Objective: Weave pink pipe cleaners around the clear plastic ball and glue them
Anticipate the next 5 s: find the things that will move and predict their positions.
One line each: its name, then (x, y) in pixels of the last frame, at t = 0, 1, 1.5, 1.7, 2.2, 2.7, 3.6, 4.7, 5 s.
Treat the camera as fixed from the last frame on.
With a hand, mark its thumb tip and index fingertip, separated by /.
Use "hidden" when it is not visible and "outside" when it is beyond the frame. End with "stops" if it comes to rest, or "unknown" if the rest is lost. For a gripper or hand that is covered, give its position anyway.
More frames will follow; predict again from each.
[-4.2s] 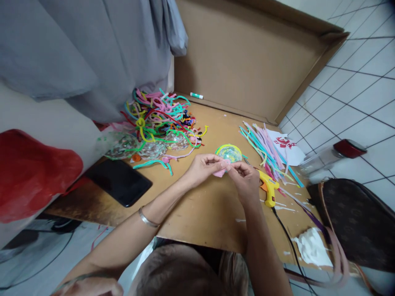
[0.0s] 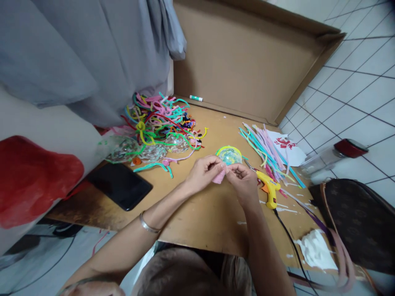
small pink woven pipe-cleaner piece: (220, 175) (218, 176) (219, 176) (216, 168) (227, 163) (221, 166) (215, 168) (227, 168) (225, 163)
left hand: (226, 164)/(221, 172) (223, 160)/(218, 172) (222, 161)/(219, 170) (217, 155)/(215, 165) (227, 163)/(222, 176) (218, 156)/(214, 169) (215, 155)/(210, 169) (225, 164)/(222, 169) (223, 160)/(219, 167)
right hand: (224, 169)/(226, 173) (224, 171)/(224, 178) (223, 168)/(221, 179) (220, 169)/(221, 182) (229, 165)/(228, 178) (224, 167)/(227, 181) (215, 173)/(215, 181) (232, 164)/(229, 172) (232, 163)/(229, 172)

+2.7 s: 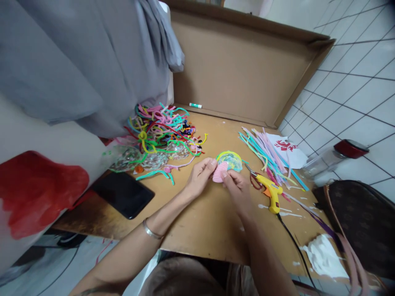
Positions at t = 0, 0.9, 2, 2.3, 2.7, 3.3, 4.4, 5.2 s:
small pink woven pipe-cleaner piece: (220, 172) (215, 174) (227, 173) (224, 169) (224, 172) (223, 174) (222, 173) (219, 180)
long pink pipe cleaner: hidden hidden hidden hidden hidden (266, 144) (281, 149) (202, 147)
left hand: (217, 162)/(214, 174) (214, 161)/(210, 175) (224, 169)/(222, 175) (222, 166)/(219, 172) (224, 169)/(222, 174) (224, 170)/(221, 176) (224, 169)/(221, 175) (224, 176)/(222, 176)
right hand: (223, 173)/(227, 186) (215, 178)/(215, 187) (231, 169)/(229, 177) (231, 169)/(229, 177) (225, 171)/(224, 177) (266, 152)/(259, 152) (302, 146)/(297, 142) (248, 171)/(236, 174)

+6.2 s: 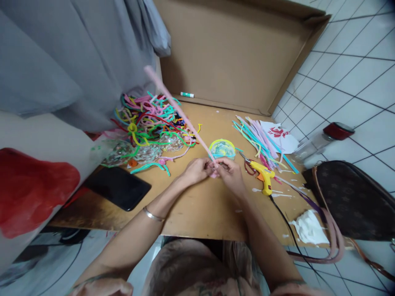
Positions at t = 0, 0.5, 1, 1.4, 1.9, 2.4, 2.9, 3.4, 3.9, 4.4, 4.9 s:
long pink pipe cleaner: (187, 121) (212, 137) (196, 148) (182, 156) (182, 154) (186, 152) (186, 152) (213, 155) (214, 155) stops
left hand: (212, 170)/(210, 171) (207, 157)/(213, 148) (212, 155)/(215, 154) (217, 160)/(218, 158) (212, 155)/(214, 153) (211, 158)/(215, 150) (211, 155)/(212, 152) (211, 156)/(214, 164) (211, 158)/(213, 166) (212, 159)/(217, 161) (213, 161)/(217, 167)
right hand: (214, 164)/(213, 165) (218, 166)/(217, 166) (224, 161)/(222, 162) (225, 161)/(221, 163) (221, 164)/(220, 166) (222, 165)/(221, 166) (225, 164)/(224, 166) (226, 162)/(227, 166) (226, 161)/(228, 164) (229, 161)/(230, 163) (231, 160)/(233, 161)

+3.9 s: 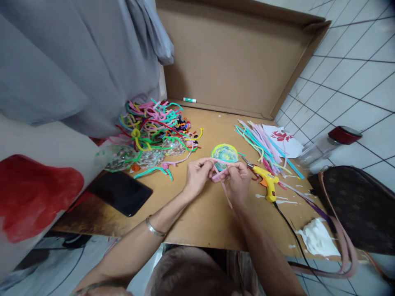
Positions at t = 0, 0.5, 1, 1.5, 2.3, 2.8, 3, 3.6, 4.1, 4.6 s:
long pink pipe cleaner: (215, 160) (216, 160) (217, 162) (217, 163) (218, 161) (218, 162) (218, 162) (219, 165) stops
left hand: (212, 163)/(214, 171) (213, 163)/(218, 166) (214, 166)/(218, 172) (216, 166)/(218, 173) (217, 162)/(220, 166) (213, 159)/(217, 160) (213, 160)/(217, 161) (216, 160)/(219, 160) (221, 162)/(221, 161) (221, 163)/(220, 157)
right hand: (227, 166)/(230, 169) (230, 166)/(231, 168) (233, 165)/(235, 166) (233, 164)/(234, 164) (231, 165)/(233, 164) (221, 165)/(220, 166) (215, 167)/(214, 171) (216, 170)/(216, 171) (217, 168)/(219, 173) (218, 168)/(220, 171)

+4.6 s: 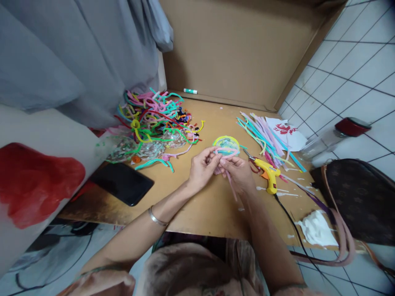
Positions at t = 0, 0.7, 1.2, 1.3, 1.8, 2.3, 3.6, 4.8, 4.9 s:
left hand: (223, 155)/(222, 149) (224, 152)/(219, 155) (224, 154)/(220, 156) (223, 153)/(220, 158) (228, 158)/(224, 157) (227, 158)/(222, 159) stops

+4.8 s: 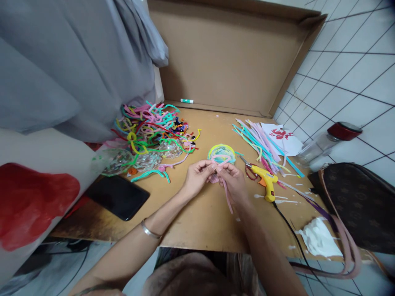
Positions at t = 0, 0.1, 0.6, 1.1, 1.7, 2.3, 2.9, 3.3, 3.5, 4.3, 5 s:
left hand: (219, 165)/(217, 169) (218, 164)/(216, 170) (220, 166)/(218, 172) (222, 172)/(219, 172) (215, 174)/(211, 160) (220, 169)/(215, 167) (221, 166)/(219, 172) (219, 167)/(217, 172) (216, 166)/(214, 171) (214, 165)/(212, 170) (218, 170)/(216, 175)
right hand: (217, 167)/(219, 172) (218, 166)/(219, 170) (225, 164)/(227, 170) (224, 166)/(227, 169) (230, 162)/(228, 167) (217, 170)/(218, 175) (216, 171)/(218, 175) (216, 172)/(219, 177) (219, 168)/(219, 172) (242, 157)/(241, 165) (232, 162)/(232, 165)

